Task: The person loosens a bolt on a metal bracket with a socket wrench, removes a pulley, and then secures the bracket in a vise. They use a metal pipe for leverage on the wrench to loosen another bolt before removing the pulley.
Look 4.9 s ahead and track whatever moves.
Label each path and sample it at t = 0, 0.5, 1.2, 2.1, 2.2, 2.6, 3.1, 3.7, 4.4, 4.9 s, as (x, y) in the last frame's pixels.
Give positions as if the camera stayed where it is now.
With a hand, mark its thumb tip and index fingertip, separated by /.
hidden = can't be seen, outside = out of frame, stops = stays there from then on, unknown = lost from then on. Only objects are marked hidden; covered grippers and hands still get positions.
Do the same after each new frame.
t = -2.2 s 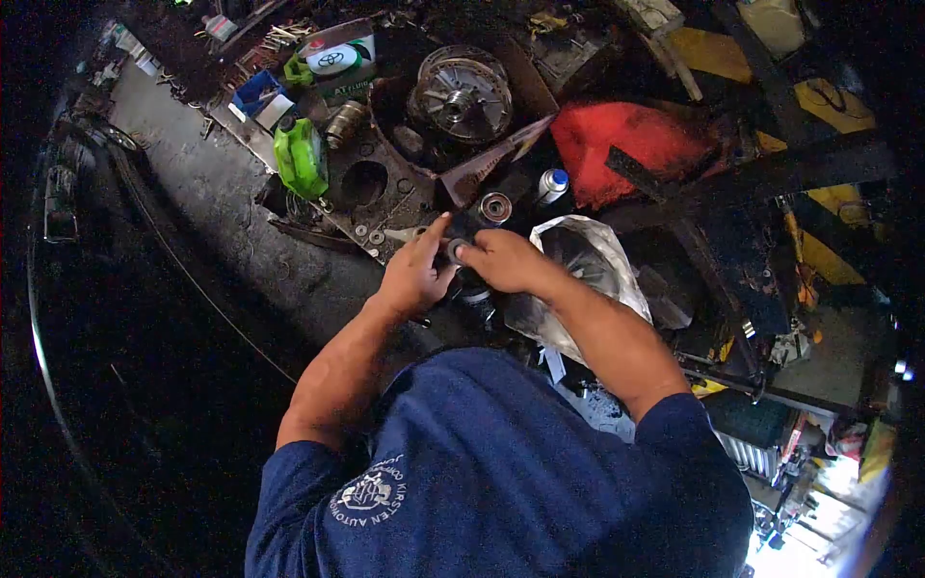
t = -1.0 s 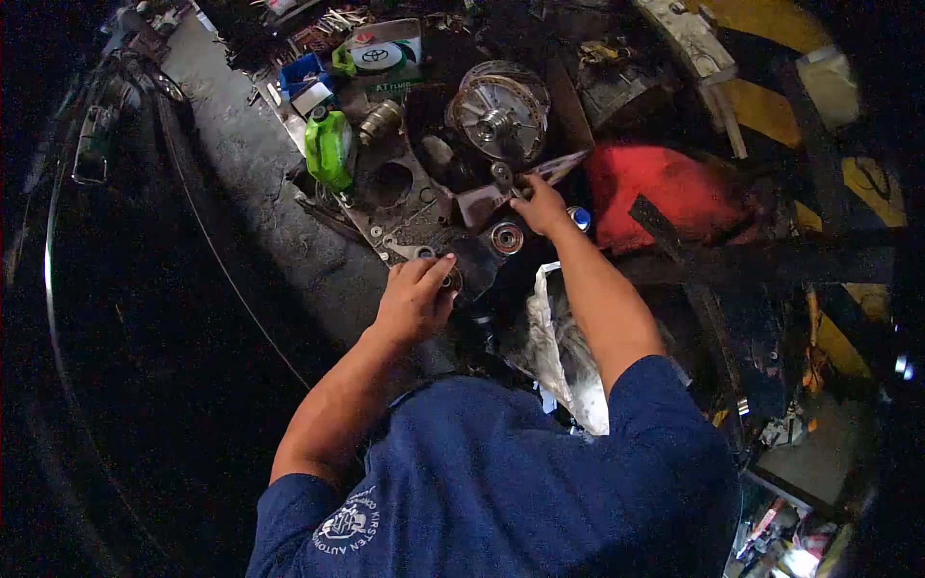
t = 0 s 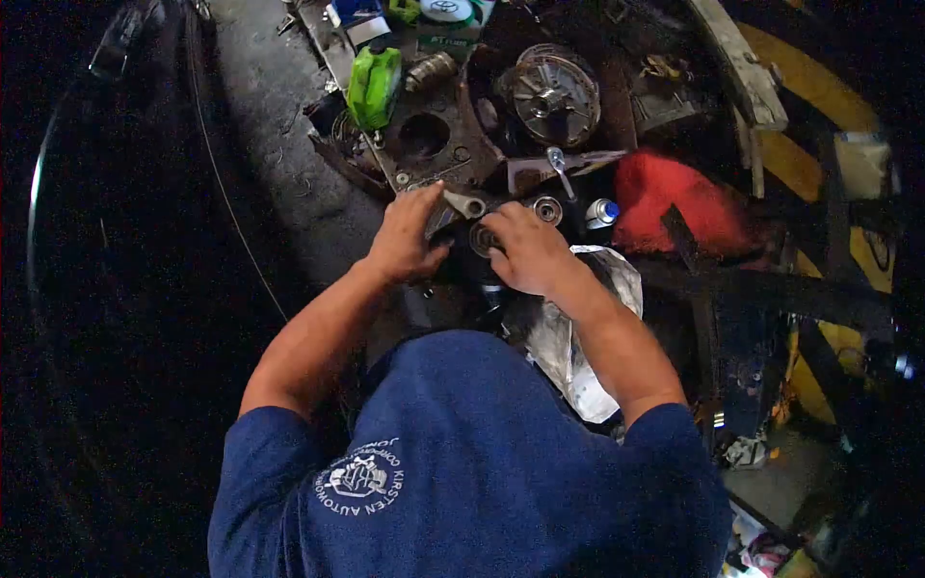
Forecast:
worn dark metal pulley: (486, 238) (479, 236) (481, 231) hidden hidden hidden hidden (510, 229) (531, 255) (528, 254)
left hand: (447, 245)/(444, 184) (446, 240)/(455, 180) (452, 240)/(473, 179) (475, 248)/(524, 192) (475, 248)/(523, 192) (480, 249)/(522, 189) (480, 253)/(523, 187) (495, 250)/(537, 180) (530, 272)/(535, 234) (517, 255)/(527, 235)
right hand: (487, 255)/(492, 235) (484, 245)/(490, 226) (485, 235)/(493, 213) (495, 247)/(507, 230) (496, 246)/(508, 228) (495, 244)/(505, 229) (499, 244)/(502, 221) (546, 234)/(544, 234) (548, 253)/(538, 256) (537, 266)/(551, 245)

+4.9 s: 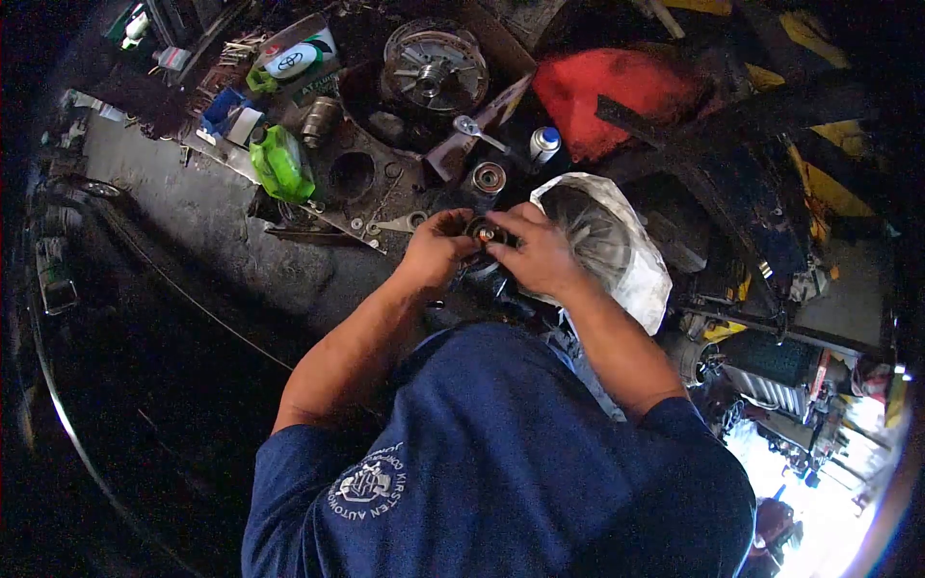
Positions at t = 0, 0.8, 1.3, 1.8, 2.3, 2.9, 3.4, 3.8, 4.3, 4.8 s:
worn dark metal pulley: (484, 234) (483, 240) (453, 251) (437, 261) (337, 277) (391, 239) stops
shiny pulley with red bearing seal: (488, 178) (488, 178) (488, 178) (486, 178) (485, 177) (490, 194) (469, 226) (467, 224) (441, 242) (441, 241)
steel bolt: (519, 231) (522, 193) (495, 175) (489, 177) (485, 177) (475, 199) (454, 232) (456, 228) (442, 242) (443, 238)
left hand: (475, 241)/(475, 216) (476, 245)/(474, 221) (446, 262)/(443, 232) (429, 268)/(428, 241) (338, 271)/(335, 263) (388, 236)/(378, 234) (385, 240)/(372, 237) (378, 249)/(369, 246) (363, 231)/(343, 214) (422, 274)/(408, 214)
right hand: (497, 241)/(499, 214) (526, 200)/(524, 189) (495, 180)/(496, 167) (492, 183)/(492, 166) (487, 197)/(487, 160) (487, 216)/(490, 183) (458, 250)/(464, 223) (459, 240)/(465, 218) (443, 264)/(441, 234) (449, 249)/(448, 231)

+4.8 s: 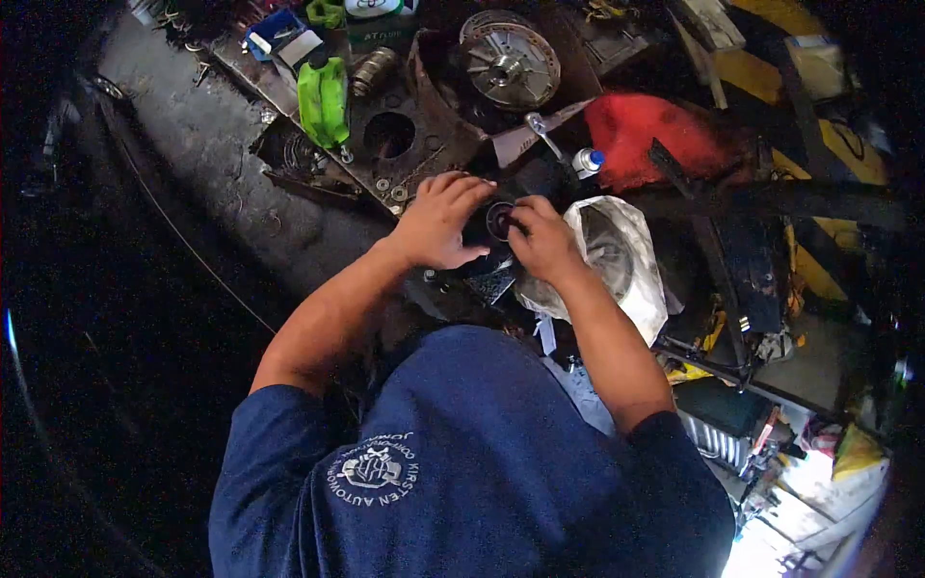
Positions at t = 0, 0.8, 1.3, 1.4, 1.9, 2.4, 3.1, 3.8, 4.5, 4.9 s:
ratchet socket wrench: (551, 143) (551, 143) (551, 143) (551, 143) (551, 143) (551, 143) (551, 143) (551, 143) (548, 137) (566, 172)
left hand: (481, 248)/(492, 184) (497, 249)/(500, 203) (499, 245)/(497, 199) (503, 246)/(500, 198) (513, 235)/(522, 177) (512, 230)/(517, 170) (516, 236)/(521, 177) (519, 233)/(526, 206) (517, 230)/(525, 212) (524, 234)/(526, 214)
right hand: (511, 231)/(513, 213) (526, 217)/(524, 199) (513, 224)/(514, 203) (515, 227)/(517, 208) (524, 229)/(532, 215) (522, 226)/(530, 211) (521, 228)/(530, 216) (554, 182)/(563, 163) (552, 147)/(552, 125) (579, 183)/(569, 149)

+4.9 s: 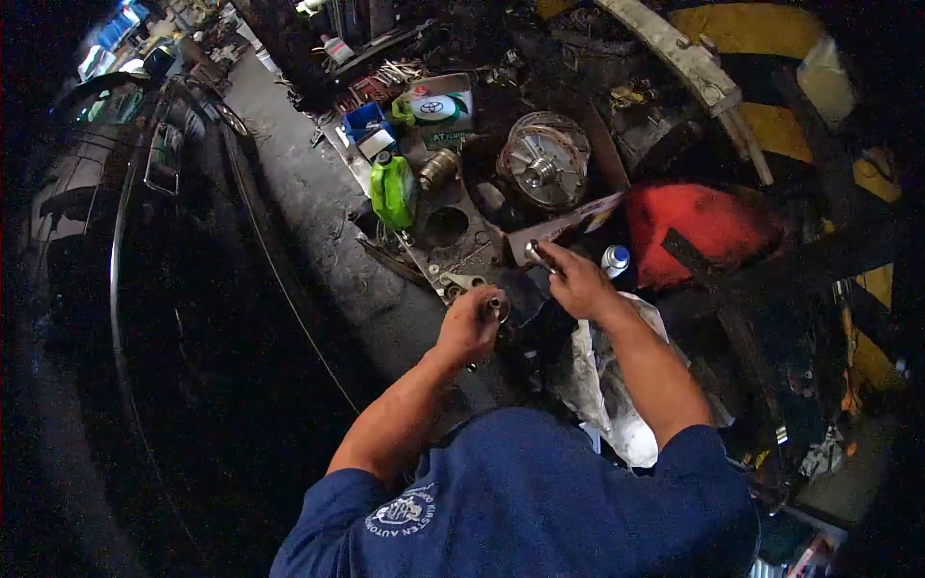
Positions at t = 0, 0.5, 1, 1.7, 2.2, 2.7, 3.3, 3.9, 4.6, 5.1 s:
ratchet socket wrench: (549, 264) (521, 310) (518, 319) (507, 315) (519, 312) (520, 306) (537, 326) (539, 298) (545, 301) (536, 273)
left hand: (496, 317)/(496, 299) (498, 318)/(496, 294) (498, 312)/(496, 292) (496, 313)/(493, 281) (496, 311)/(499, 285) (501, 298)/(505, 289) (497, 299)/(507, 284) (492, 301)/(499, 277) (488, 292)/(495, 263) (481, 295)/(486, 281)
right hand: (557, 275)/(546, 242) (529, 327)/(513, 290) (525, 334)/(508, 297) (518, 335)/(491, 302) (524, 322)/(505, 295) (507, 300)/(523, 296) (546, 349)/(564, 344) (572, 311)/(577, 291) (586, 323)/(609, 285) (800, 327)/(814, 320)

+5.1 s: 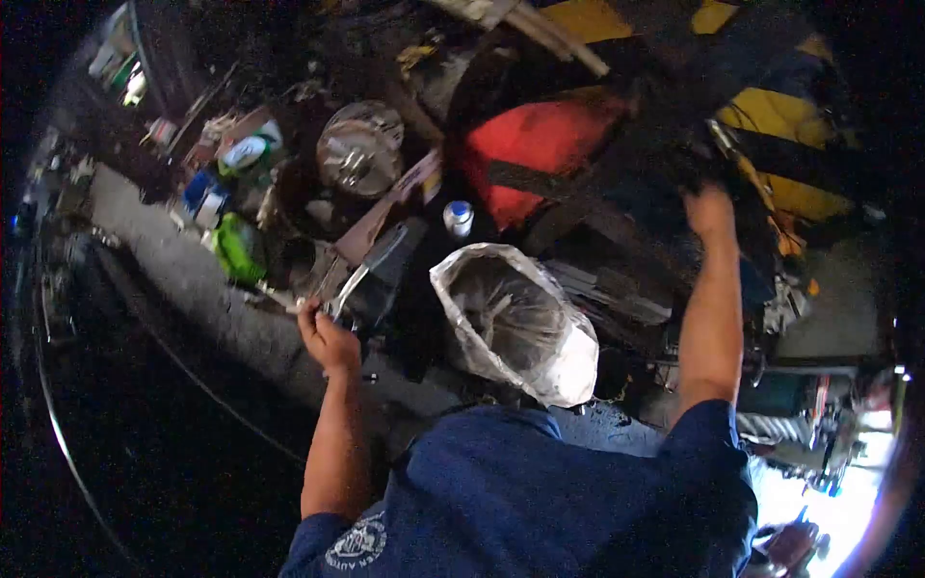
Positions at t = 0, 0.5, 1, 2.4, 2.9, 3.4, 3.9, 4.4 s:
ratchet socket wrench: (364, 270) (375, 284) (373, 289) (377, 292) (381, 298) (355, 275) (369, 289) (370, 287)
metal pipe: hidden (695, 271) (493, 240) (457, 270) (463, 285) (404, 211) (442, 252) (445, 254)
right hand: (686, 195)/(702, 182) (753, 299)/(757, 291) (553, 211)/(550, 206) (510, 275)/(508, 256) (514, 294)/(515, 273) (448, 181)/(437, 170) (499, 243)/(492, 227) (498, 254)/(495, 233)

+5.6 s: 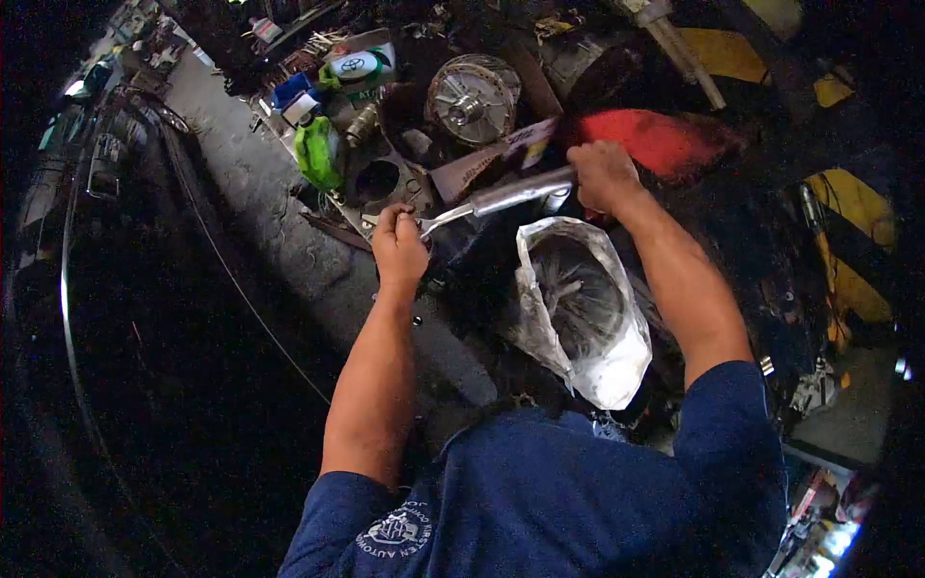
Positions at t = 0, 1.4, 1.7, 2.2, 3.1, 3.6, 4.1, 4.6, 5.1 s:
metal pipe: (529, 188) (535, 233) (536, 235) (504, 166) (530, 212) (529, 213) (530, 218) (530, 221) (531, 225)
right hand: (587, 177)/(578, 167) (595, 257)/(595, 242) (594, 259)/(595, 245) (554, 142)/(545, 130) (589, 228)/(588, 213) (589, 225)/(588, 212) (587, 236)/(586, 217) (589, 242)/(591, 227) (590, 245)/(592, 230)

